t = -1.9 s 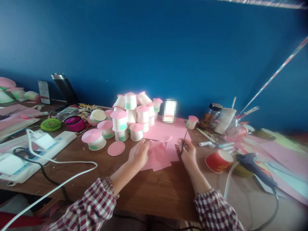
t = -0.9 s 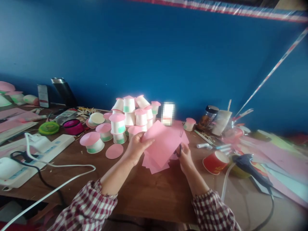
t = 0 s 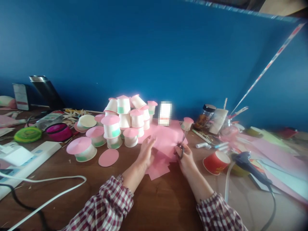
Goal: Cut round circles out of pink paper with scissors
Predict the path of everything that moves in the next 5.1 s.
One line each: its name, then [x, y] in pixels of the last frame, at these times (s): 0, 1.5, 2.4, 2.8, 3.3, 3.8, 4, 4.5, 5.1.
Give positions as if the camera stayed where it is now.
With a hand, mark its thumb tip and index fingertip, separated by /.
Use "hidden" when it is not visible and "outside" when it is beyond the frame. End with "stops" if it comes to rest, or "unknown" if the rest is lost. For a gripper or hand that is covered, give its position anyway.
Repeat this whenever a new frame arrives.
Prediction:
black-handled scissors: [182, 145] [171, 146] [172, 147] stops
pink paper sheet: [166, 141] [156, 136] stops
left hand: [156, 137]/[155, 136] [160, 143]/[157, 141] [162, 143]/[160, 144] [162, 143]/[160, 144] [163, 143]/[160, 144] [166, 143]/[162, 146] stops
right hand: [175, 146]/[177, 144] [166, 148]/[165, 149] [166, 150]/[167, 151] [166, 149]/[168, 152] [166, 149]/[169, 155] [168, 148]/[170, 153] stops

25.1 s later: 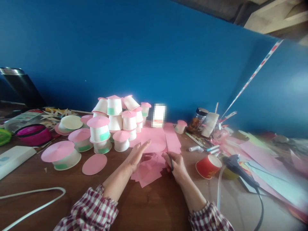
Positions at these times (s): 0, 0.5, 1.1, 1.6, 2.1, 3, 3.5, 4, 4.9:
left hand: [150, 141]/[149, 142] [159, 146]/[157, 153] [160, 144]/[157, 147] [159, 145]/[156, 149] [156, 145]/[156, 149] [156, 146]/[156, 149] [156, 146]/[156, 149] [158, 146]/[158, 150] [158, 147]/[157, 153]
right hand: [163, 153]/[165, 161] [160, 154]/[160, 159] [159, 155]/[158, 158] [159, 156]/[158, 159] [158, 156]/[158, 158] [158, 155]/[157, 158] [159, 155]/[158, 158] [159, 155]/[158, 158] [161, 154]/[164, 162]

